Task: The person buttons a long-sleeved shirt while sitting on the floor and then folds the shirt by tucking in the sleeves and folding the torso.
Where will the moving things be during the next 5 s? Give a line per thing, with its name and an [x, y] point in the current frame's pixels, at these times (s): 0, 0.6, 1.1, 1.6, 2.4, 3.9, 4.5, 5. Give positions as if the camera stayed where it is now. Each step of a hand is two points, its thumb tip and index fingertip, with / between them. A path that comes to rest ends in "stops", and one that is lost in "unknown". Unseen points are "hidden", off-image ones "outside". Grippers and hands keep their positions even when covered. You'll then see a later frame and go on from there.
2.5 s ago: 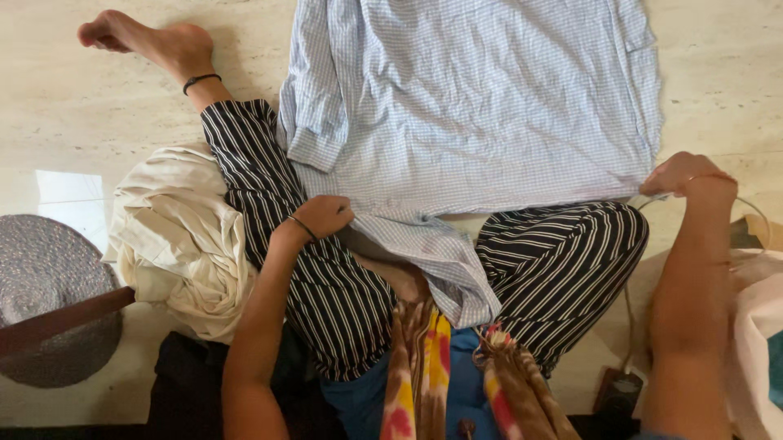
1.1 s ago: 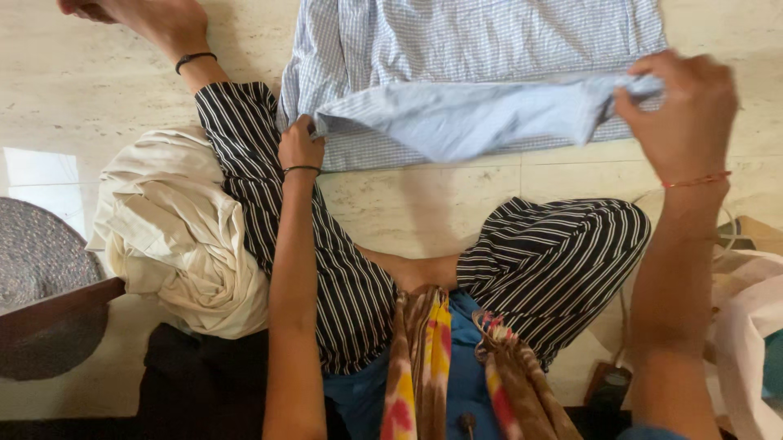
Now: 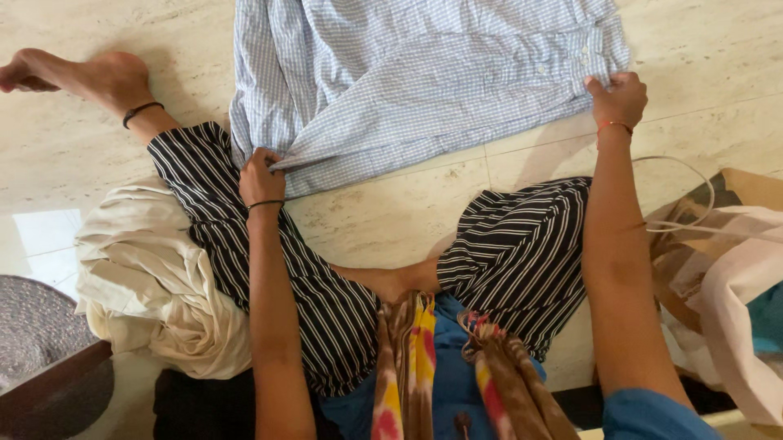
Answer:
light blue checked shirt: [422, 73] [424, 80] [432, 88] [425, 82] [424, 84] [449, 71] [450, 66] [446, 65]
left hand: [276, 171]/[274, 159] [277, 173]/[274, 163] [285, 170]/[291, 160] [300, 184]/[306, 166] [398, 141]/[390, 109] outside [75, 47]/[26, 17] [268, 56]/[253, 15]
right hand: [587, 81]/[613, 78] [597, 34]/[609, 20] [618, 78]/[641, 60] [617, 73]/[641, 45] [512, 66]/[529, 30] [534, 85]/[560, 43] [567, 29]/[578, 10] outside

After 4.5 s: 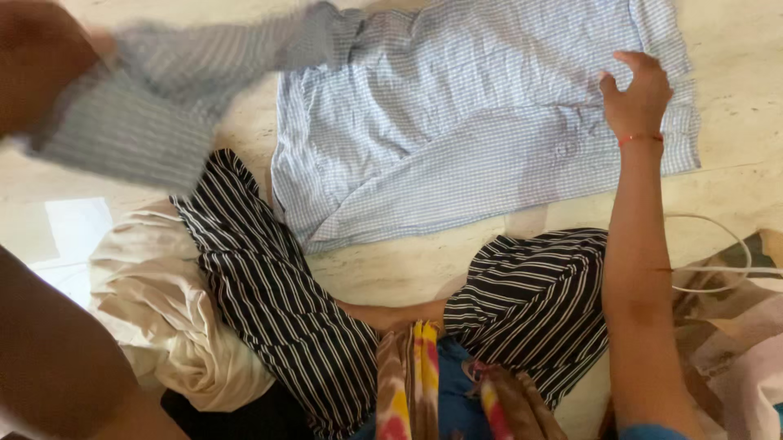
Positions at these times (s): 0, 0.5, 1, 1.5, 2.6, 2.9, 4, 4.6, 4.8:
light blue checked shirt: [477, 110] [474, 110] [465, 95] [455, 86] [486, 132] [491, 127] [505, 123] [503, 118] [495, 112]
left hand: [110, 99]/[64, 71] [295, 103]/[282, 62] [311, 60]/[308, 25] [291, 43]/[296, 41] [377, 166]/[364, 155] [334, 90]/[302, 73] [410, 136]/[393, 99] [260, 142]/[252, 118] [261, 165]/[270, 130]
right hand: [604, 79]/[617, 60] outside outside outside [660, 64]/[668, 64] [653, 77]/[668, 57] [537, 51]/[570, 10] [545, 49]/[576, 12] [551, 48]/[577, 10]

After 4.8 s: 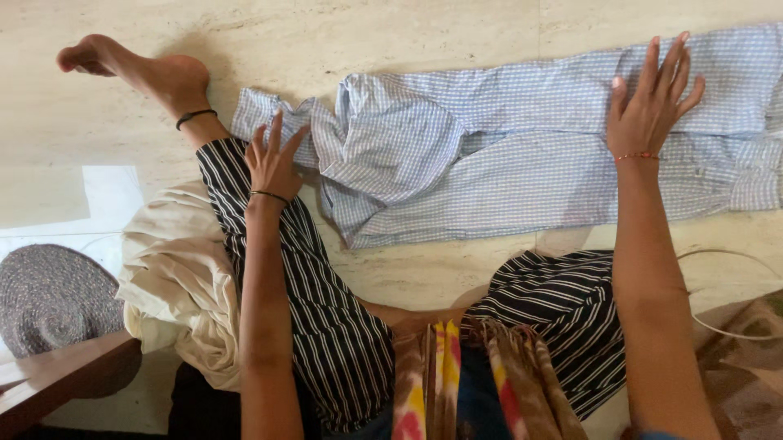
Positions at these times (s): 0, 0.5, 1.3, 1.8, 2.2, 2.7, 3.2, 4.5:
light blue checked shirt: [544, 141] [551, 151] [554, 151] [536, 154] [533, 177] [553, 157] [560, 129] [553, 135]
left hand: [291, 166]/[304, 131] [340, 222]/[345, 222] [377, 302]/[370, 287] [370, 321]/[367, 312] [340, 360]/[340, 344] [354, 187]/[357, 142] [380, 118]/[378, 83] [410, 115]/[409, 96]
right hand: [615, 78]/[652, 40] [482, 185]/[488, 153] [430, 306]/[404, 294] [412, 338]/[395, 308] [385, 348]/[376, 339] [549, 257]/[562, 250] [742, 95]/[746, 93] [708, 82]/[725, 73]

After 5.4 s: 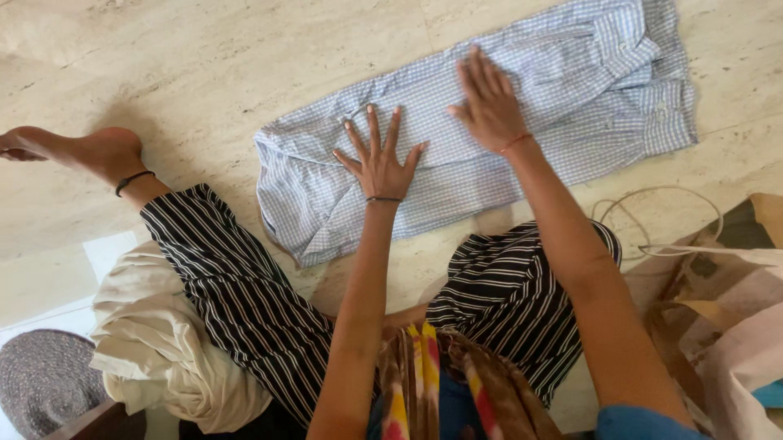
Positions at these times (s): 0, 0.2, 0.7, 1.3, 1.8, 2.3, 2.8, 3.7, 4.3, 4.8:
light blue checked shirt: [471, 137] [476, 138] [482, 130] [485, 127] [472, 121] [485, 123] [471, 122] [473, 123] [459, 127] [460, 127]
left hand: [425, 148]/[397, 114] [426, 148]/[398, 113] [336, 151]/[311, 130] [359, 147]/[336, 118] [420, 137]/[395, 101] [347, 143]/[326, 115] [332, 146]/[311, 117] [344, 182]/[319, 158] [399, 185]/[386, 152] [395, 181]/[382, 149]
right hand: [452, 110]/[463, 63] [533, 61]/[568, 19] [545, 55]/[581, 17] [548, 52]/[584, 14] [421, 119]/[417, 82] [546, 41]/[567, 4] [580, 35]/outside [417, 160]/[424, 116] [449, 147]/[450, 108] [534, 68]/[551, 30]

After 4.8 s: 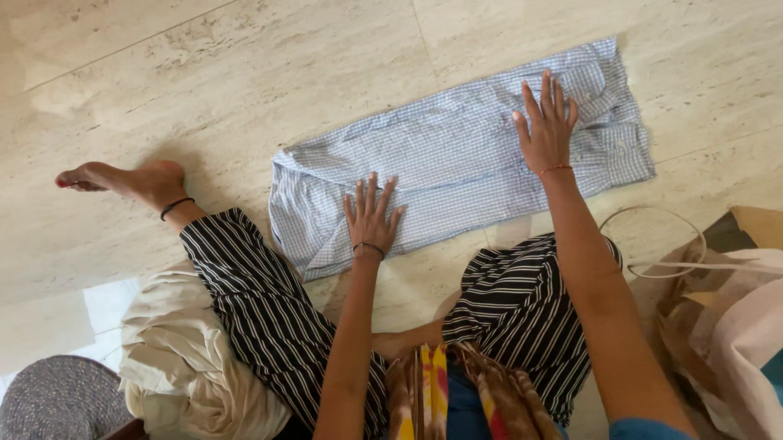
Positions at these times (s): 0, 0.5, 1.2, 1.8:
right hand: [518, 115]/[530, 87] [543, 110]/[563, 82] [539, 116]/[565, 87] [537, 126]/[573, 90]

